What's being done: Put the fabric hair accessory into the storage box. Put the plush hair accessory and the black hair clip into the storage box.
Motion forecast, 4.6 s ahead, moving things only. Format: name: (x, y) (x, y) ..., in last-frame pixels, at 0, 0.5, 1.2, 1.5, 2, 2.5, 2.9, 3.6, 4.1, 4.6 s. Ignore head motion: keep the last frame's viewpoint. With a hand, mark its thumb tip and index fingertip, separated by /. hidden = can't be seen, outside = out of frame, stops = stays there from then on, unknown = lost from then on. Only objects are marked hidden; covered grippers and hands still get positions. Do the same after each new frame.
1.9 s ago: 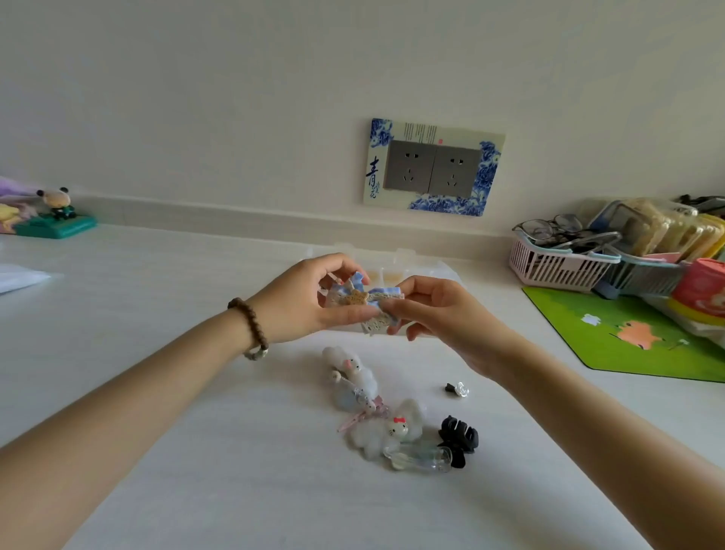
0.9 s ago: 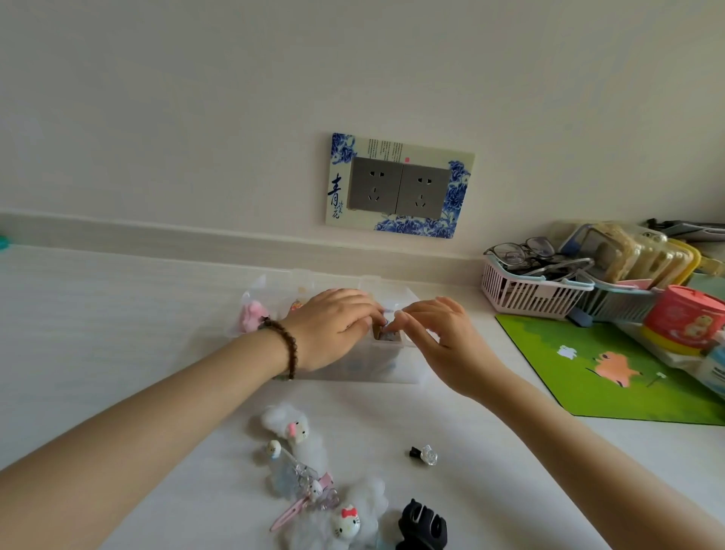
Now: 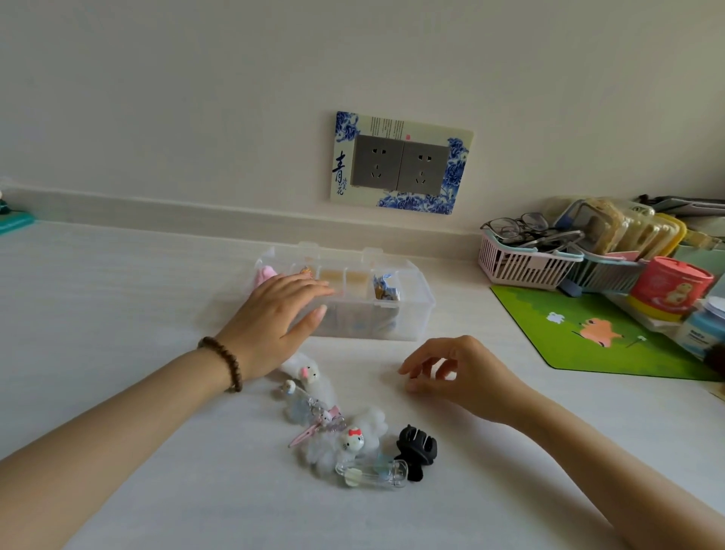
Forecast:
small black and silver flower clip: (419, 395) (419, 395) (330, 368) (356, 272) hidden hidden hidden hidden hidden hidden
pale blue star hair clip: (297, 404) (297, 404) (297, 404) (297, 404) (301, 398) (313, 361) (341, 281) hidden hidden hidden
thin pink character hair clip: (315, 426) (315, 426) (315, 426) (315, 426) (315, 426) (315, 426) (315, 426) (316, 413) (313, 374) (330, 286)
left hand: (324, 306)/(335, 291) (321, 309)/(331, 288) (312, 322)/(318, 294) (304, 334)/(309, 311) (296, 389)/(306, 366) (302, 365)/(300, 351) (284, 304)/(286, 266) (285, 313)/(287, 278) stops
right hand: (408, 384)/(400, 375) (365, 261)/(363, 254) (336, 365)/(330, 358) (361, 271)/(356, 267) (310, 396)/(318, 391) (319, 362)/(321, 363) (331, 261)/(339, 261) (321, 414)/(329, 406) (328, 353)/(331, 354) (329, 274)/(328, 273)

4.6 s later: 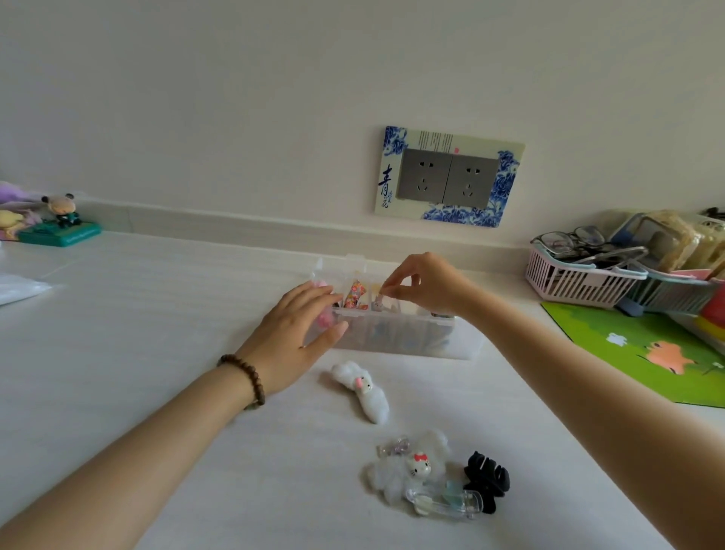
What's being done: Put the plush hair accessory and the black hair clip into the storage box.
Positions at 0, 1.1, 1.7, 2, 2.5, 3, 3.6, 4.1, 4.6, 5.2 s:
clear snap hair clip: (446, 502) (444, 406) (384, 299) hidden hidden hidden hidden hidden hidden hidden
small translucent purple clip: (394, 448) (394, 448) (394, 448) (394, 448) (394, 448) (394, 448) (396, 385) hidden hidden hidden
slim white plush clip with pink bow: (362, 387) (362, 387) (362, 387) (362, 387) (362, 387) (362, 387) (362, 387) (364, 386) (385, 383) (431, 283)
fluffy white plush clip with red bow: (416, 467) (416, 467) (416, 467) (416, 467) (411, 467) (429, 492) stops
left hand: (346, 326)/(344, 291) (409, 445)/(411, 405) (342, 324)/(342, 288) (342, 325)/(342, 290) (350, 333)/(356, 299) (345, 335)/(350, 305) (359, 341)/(363, 304) (372, 385)/(377, 363) (377, 384)/(384, 352) (357, 313)/(362, 292)
right hand: (382, 290)/(380, 287) (468, 414)/(457, 402) (391, 280)/(383, 271) (388, 284)/(377, 299) (412, 465)/(402, 443) (408, 450)/(405, 431) (393, 393)/(397, 379) (425, 296)/(428, 292) (382, 385)/(381, 372) (427, 273)/(433, 256)

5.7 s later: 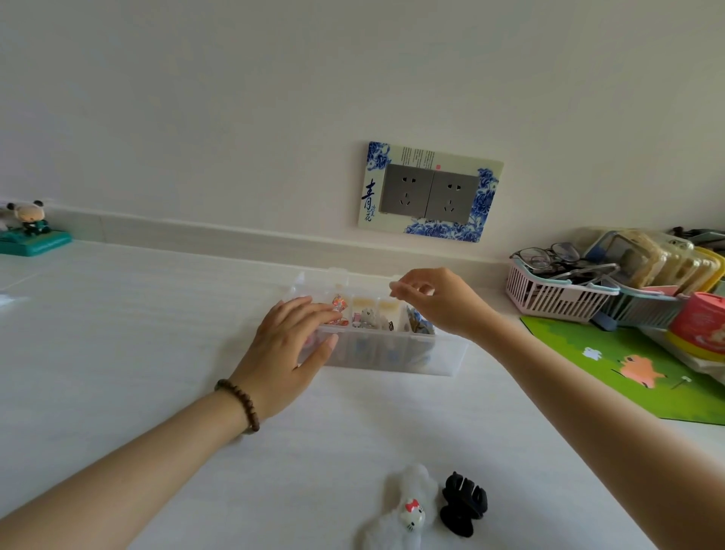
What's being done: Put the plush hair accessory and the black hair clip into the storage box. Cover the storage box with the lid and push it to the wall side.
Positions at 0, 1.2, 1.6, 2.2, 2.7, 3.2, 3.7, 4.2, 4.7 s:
fluffy white plush clip with red bow: (409, 516) (399, 469) (407, 344) (396, 320) stops
black claw hair clip: (463, 502) (463, 502) (463, 502) (463, 502) (463, 502) (459, 489) (450, 316) (446, 347) (446, 347)
left hand: (334, 334)/(341, 311) (399, 499)/(374, 472) (396, 353)/(388, 355) (361, 337)/(363, 314) (363, 339)/(360, 316) (383, 358)/(379, 327) (381, 354)/(382, 328) (328, 262)/(299, 277) (310, 221)/(319, 224)
right hand: (389, 283)/(392, 296) (398, 437)/(399, 438) (413, 331)/(416, 315) (387, 283)/(390, 287) (423, 327)/(407, 331) (456, 508)/(447, 477) (453, 308)/(449, 305) (442, 279)/(440, 290) (478, 237)/(443, 244)

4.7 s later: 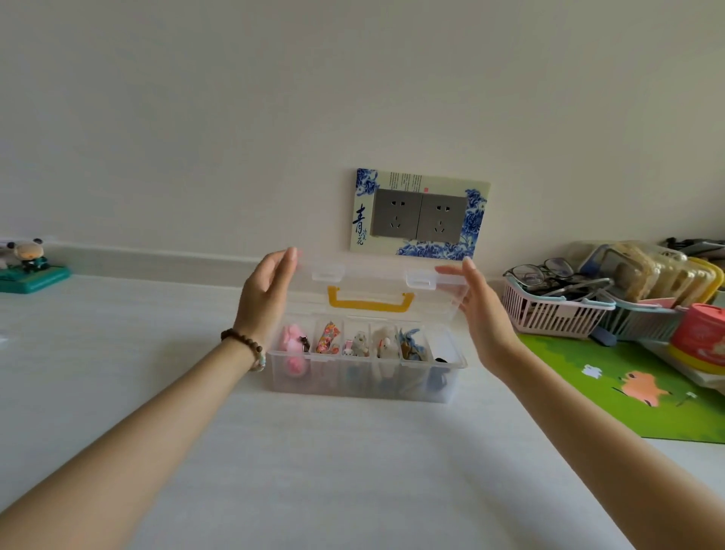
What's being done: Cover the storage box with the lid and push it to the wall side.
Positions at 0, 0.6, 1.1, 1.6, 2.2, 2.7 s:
clear storage box with yellow handle: (366, 358) (365, 368) (373, 360) (439, 317) (456, 302) (455, 297)
left hand: (296, 252)/(306, 253) (331, 340)/(337, 330) (314, 329)/(310, 341) (396, 293)/(379, 306) (434, 290)/(404, 271) (435, 285)/(406, 267)
right hand: (463, 260)/(430, 268) (425, 354)/(413, 341) (437, 362)/(442, 342) (488, 316)/(505, 305) (500, 328)/(499, 289) (497, 321)/(499, 285)

